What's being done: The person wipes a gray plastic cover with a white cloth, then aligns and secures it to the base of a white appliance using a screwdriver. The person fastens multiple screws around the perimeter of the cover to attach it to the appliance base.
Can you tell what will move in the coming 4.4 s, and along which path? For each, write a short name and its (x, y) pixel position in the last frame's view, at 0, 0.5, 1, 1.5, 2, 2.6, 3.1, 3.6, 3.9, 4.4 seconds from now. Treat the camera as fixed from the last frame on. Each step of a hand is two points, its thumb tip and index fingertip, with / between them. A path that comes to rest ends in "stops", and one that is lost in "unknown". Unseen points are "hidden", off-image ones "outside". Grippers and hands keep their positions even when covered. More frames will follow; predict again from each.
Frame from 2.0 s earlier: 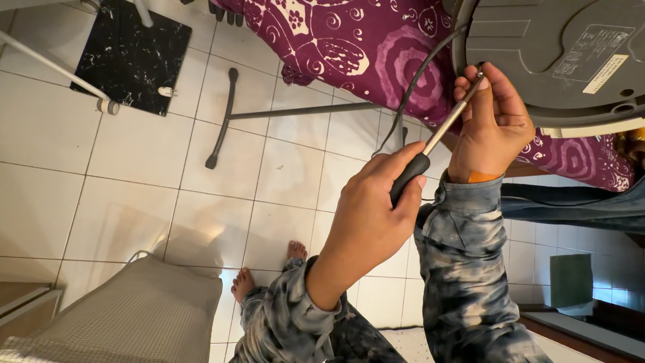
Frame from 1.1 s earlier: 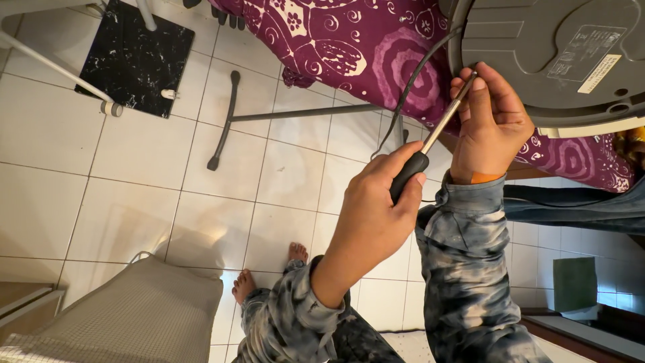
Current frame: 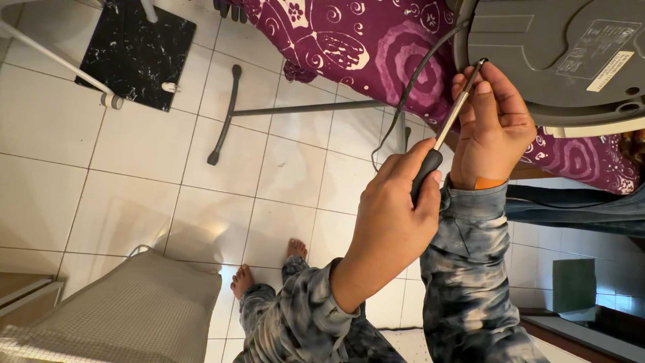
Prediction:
black-handled screwdriver: (436, 147) (441, 141) (445, 131) (437, 133) (450, 137) (430, 122) (417, 141) (417, 125) (404, 128) (422, 135)
small metal screw: (484, 61) (479, 60) (460, 66) (457, 65) (451, 70) (459, 66) stops
left hand: (437, 176)/(432, 141) (442, 169)/(436, 131) (447, 169)/(441, 117) (438, 158)/(433, 158) (454, 173)/(426, 135) (420, 154)/(411, 119) (417, 155)/(417, 151) (433, 153)/(400, 128) (403, 158)/(391, 152) (421, 153)/(425, 167)
right hand: (485, 84)/(486, 67) (483, 80)/(479, 65) (456, 85)/(451, 78) (453, 84)/(443, 77) (437, 91)/(430, 82) (505, 84)/(502, 101) (434, 107)/(418, 110) (427, 108)/(419, 104) (417, 108)/(407, 107) (437, 102)/(417, 103)

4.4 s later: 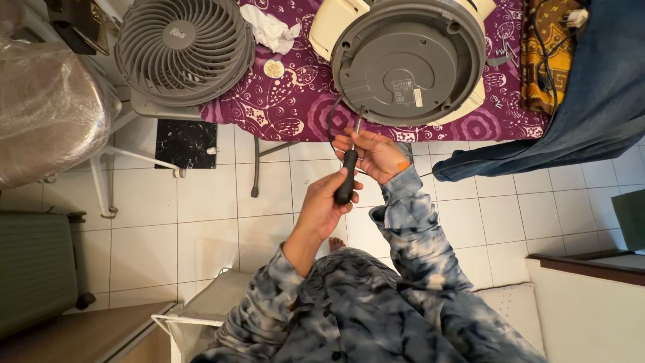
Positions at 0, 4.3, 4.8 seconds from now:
black-handled screwdriver: (351, 154) (356, 141) (351, 152)
left hand: (344, 169)/(356, 173) (363, 156)/(352, 147) (342, 158)/(355, 155)

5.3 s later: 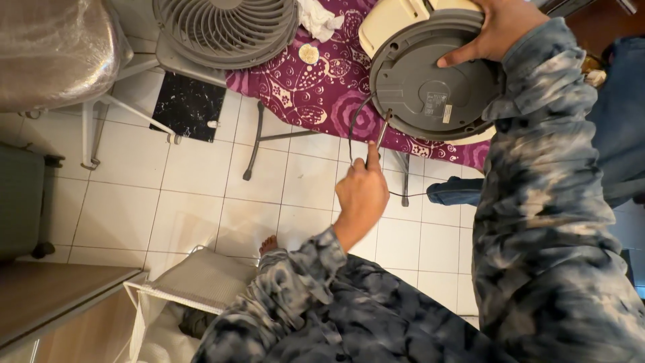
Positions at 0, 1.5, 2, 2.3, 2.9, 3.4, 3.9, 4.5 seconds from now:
black-handled screwdriver: (376, 149) (362, 161) (280, 165) (260, 149) (281, 122) (325, 145) (328, 150) (328, 151)
small metal screw: hidden hidden hidden hidden (319, 89) (366, 106) stops
left hand: (376, 172)/(369, 142) (363, 171)/(356, 161) (287, 172)/(285, 159) (263, 161)/(263, 149) (277, 135)/(282, 123) (324, 159)/(320, 142) (327, 164)/(321, 147) (327, 164)/(323, 147)

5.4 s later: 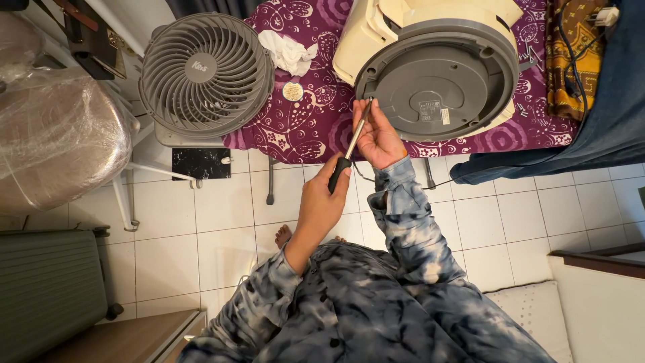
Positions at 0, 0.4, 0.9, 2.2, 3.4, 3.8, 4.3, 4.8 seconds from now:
black-handled screwdriver: (347, 157) (343, 156) (340, 154) (356, 160) (359, 153) (356, 159) (355, 156) (362, 148)
left hand: (346, 170)/(341, 153) (344, 168)/(337, 154) (341, 166)/(334, 150) (347, 170)/(359, 164) (367, 182)/(350, 159) (355, 178)/(361, 170) (347, 173)/(356, 163) (378, 188)/(360, 161)
right hand: (377, 103)/(370, 101) (374, 103)/(369, 100) (373, 102)/(370, 101) (374, 116)/(365, 112) (365, 126)/(358, 121) (369, 128)/(357, 124) (365, 130)/(354, 122) (368, 132)/(365, 124)

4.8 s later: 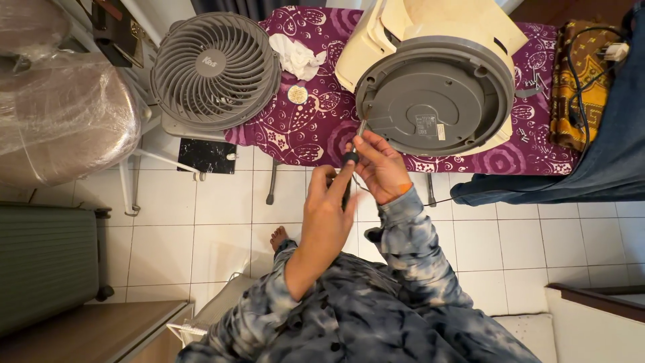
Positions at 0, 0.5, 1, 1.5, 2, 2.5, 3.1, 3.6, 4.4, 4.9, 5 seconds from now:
left hand: (362, 195)/(348, 167) (358, 193)/(348, 168) (337, 178)/(356, 179) (333, 167)/(353, 168) (345, 175)/(335, 147) (341, 168)/(356, 167) (351, 171)/(343, 148) (355, 176)/(347, 153) (336, 179)/(349, 178) (334, 169)/(355, 173) (342, 173)/(353, 177)
right hand: (362, 141)/(360, 134) (361, 140)/(357, 132) (361, 139)/(358, 140) (387, 78)/(413, 17) (394, 88)/(419, 18) (400, 92)/(420, 22) (400, 92)/(419, 26) (380, 81)/(418, 63) (364, 118)/(382, 117) (388, 97)/(405, 22) (391, 98)/(407, 25)

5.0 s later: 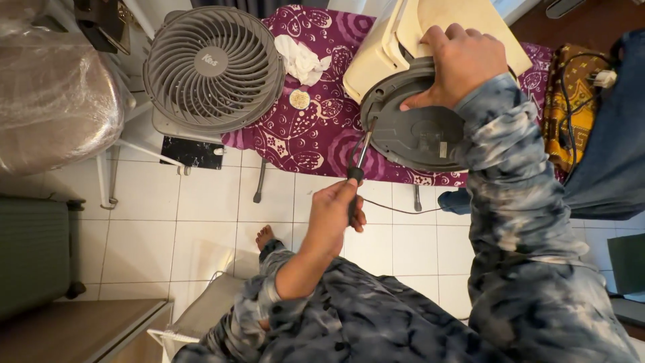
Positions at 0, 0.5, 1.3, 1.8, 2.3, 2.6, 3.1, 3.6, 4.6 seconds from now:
black-handled screwdriver: (357, 169) (357, 160) (359, 165) (359, 164) (354, 164) (363, 159) (362, 157) (358, 171) (360, 164)
left hand: (354, 183)/(363, 188) (359, 184)/(347, 156) (349, 183)/(349, 168) (341, 175)/(362, 178) (355, 182)/(353, 183) (355, 185)/(354, 155) (362, 200)/(356, 158) (346, 179)/(362, 182) (353, 185)/(349, 156)
right hand: (408, 111)/(431, 41) (404, 110)/(429, 39) (367, 139)/(361, 145) (405, 105)/(437, 36) (408, 106)/(432, 45) (407, 104)/(434, 43) (381, 140)/(386, 142) (381, 130)/(394, 129) (416, 110)/(432, 43)

